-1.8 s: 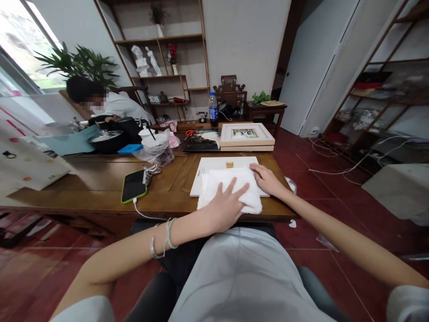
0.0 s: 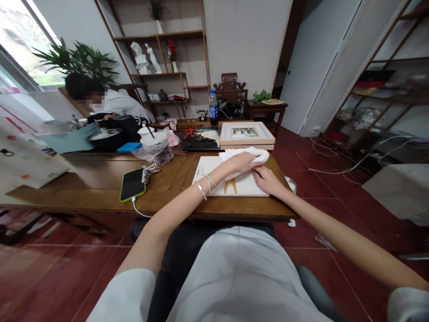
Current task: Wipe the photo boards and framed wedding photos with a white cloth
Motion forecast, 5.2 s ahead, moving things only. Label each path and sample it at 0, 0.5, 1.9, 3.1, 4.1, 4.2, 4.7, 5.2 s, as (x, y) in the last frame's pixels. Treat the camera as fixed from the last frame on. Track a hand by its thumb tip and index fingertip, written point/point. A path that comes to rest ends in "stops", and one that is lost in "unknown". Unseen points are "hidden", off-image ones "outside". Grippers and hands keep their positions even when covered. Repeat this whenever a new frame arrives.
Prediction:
white folded cloth: (245, 156) (203, 161) (223, 182) (227, 171) (242, 181) (240, 185) (211, 168) (193, 171)
white wedding photo board: (230, 179) (229, 176) (228, 171) (230, 179) (220, 173) (221, 172) (235, 177) (222, 176)
left hand: (262, 162)/(257, 162) (220, 163)/(215, 165) (232, 200)/(235, 199) (237, 182)/(238, 181) (251, 198)/(255, 196) (248, 202)/(254, 202) (205, 184)/(221, 184) (192, 185)/(195, 190)
right hand: (254, 174)/(245, 167) (254, 174)/(246, 167) (254, 173)/(247, 167) (254, 174)/(245, 167) (262, 167)/(254, 161) (261, 166)/(255, 160) (250, 171)/(246, 165) (223, 163)/(220, 161)

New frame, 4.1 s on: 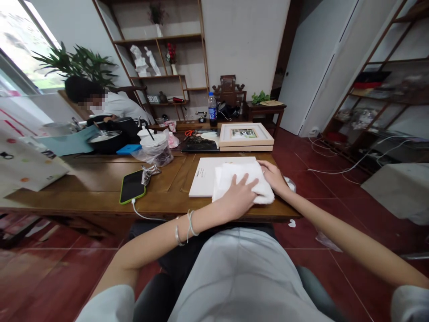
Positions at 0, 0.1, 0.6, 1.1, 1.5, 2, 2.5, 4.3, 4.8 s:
white folded cloth: (242, 182) (240, 185) (211, 168) (193, 168) (193, 166) (193, 166) (192, 164) (188, 175) (188, 175)
white wedding photo board: (220, 174) (221, 173) (235, 178) (222, 176) (221, 170) (225, 177) (223, 172) (218, 137) (197, 126)
left hand: (251, 198)/(255, 196) (248, 203)/(254, 202) (205, 185)/(221, 185) (192, 186)/(195, 191) (196, 183)/(197, 169) (195, 182)/(201, 184) (192, 181)/(198, 182) (210, 175)/(216, 156) (193, 133)/(194, 126)
right hand: (261, 167)/(254, 161) (261, 166)/(255, 160) (250, 171)/(245, 166) (222, 164)/(220, 162) (226, 164)/(220, 161) (226, 169)/(222, 167) (216, 203)/(213, 177) (243, 118)/(236, 122) (230, 122)/(220, 121)

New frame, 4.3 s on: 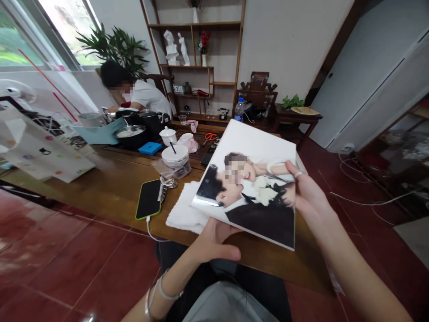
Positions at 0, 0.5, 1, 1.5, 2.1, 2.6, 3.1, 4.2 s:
white wedding photo board: (248, 182) (224, 154) (221, 140) (224, 147) (224, 149) (224, 149) (223, 147) (222, 145)
left hand: (237, 256)/(243, 208) (220, 168)/(221, 159) (219, 147)/(219, 140) (221, 153)/(220, 148) (215, 171)/(215, 167) (218, 166)/(216, 163) (220, 161)/(213, 157) (214, 170)/(212, 162)
right hand: (282, 161)/(271, 162) (261, 152)/(250, 151) (244, 184)/(238, 185) (227, 158)/(227, 157) (224, 160)/(225, 158) (225, 161)/(225, 158) (226, 158)/(226, 154) (227, 151)/(225, 147)

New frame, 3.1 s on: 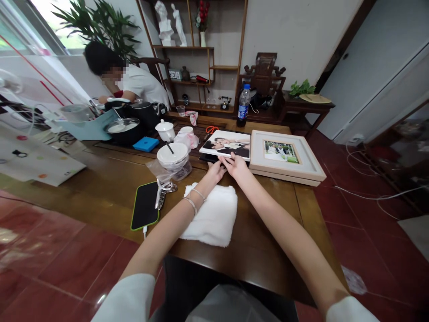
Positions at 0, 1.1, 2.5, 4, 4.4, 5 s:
white wedding photo board: (227, 144) (226, 142) (227, 153) stops
black wedding photo board: (209, 158) (216, 169) hidden hidden (243, 268) (268, 267)
left hand: (224, 160)/(216, 155) (218, 173)/(215, 163) unknown
right hand: (231, 157)/(230, 152) (232, 149)/(230, 144) (231, 169)/(229, 163) (313, 163)/(318, 165) (311, 167)/(312, 165) (323, 182)/(327, 170)

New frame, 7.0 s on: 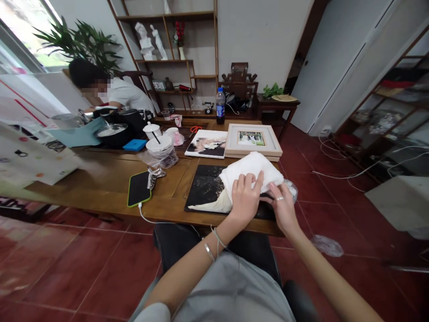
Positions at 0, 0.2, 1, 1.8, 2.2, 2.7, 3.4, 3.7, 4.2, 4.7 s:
white folded cloth: (251, 176) (257, 176) (288, 171) (271, 187) (272, 187) (273, 186) (272, 186) (272, 186) (263, 177) (265, 191)
black wedding photo board: (225, 191) (225, 191) (235, 192) (232, 198) stops
left hand: (257, 185)/(263, 171) (266, 184)/(270, 171) (208, 192)/(200, 179) (206, 201)/(209, 190) (204, 199)/(206, 187) (206, 197)/(208, 185) (206, 197)/(208, 184) (207, 198)/(208, 186) (209, 196)/(208, 191) (211, 198)/(211, 182)
right hand: (270, 186)/(271, 183) (269, 191)/(280, 188) (278, 192)/(283, 174) (271, 203)/(262, 201) (271, 202)/(265, 203) (272, 201)/(267, 201) (272, 201)/(265, 201) (272, 201)/(265, 201) (260, 187)/(252, 182) (260, 204)/(253, 201)

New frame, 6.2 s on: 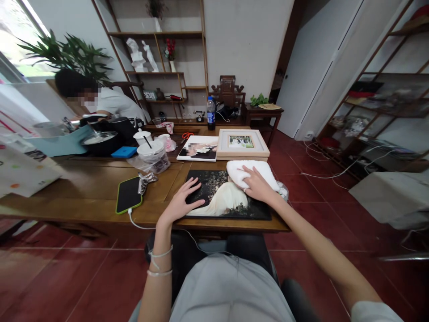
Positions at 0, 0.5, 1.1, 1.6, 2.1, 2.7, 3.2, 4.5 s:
white folded cloth: (253, 176) (248, 206) (249, 175) (242, 206) (251, 175) (246, 191) (248, 174) (237, 202)
right hand: (247, 188)/(240, 185) (239, 230)/(234, 226) (242, 185)/(238, 182) (244, 233)/(237, 236) (243, 184)/(240, 184) (240, 206)/(234, 206) (241, 187)/(235, 183) (226, 228)/(222, 221)

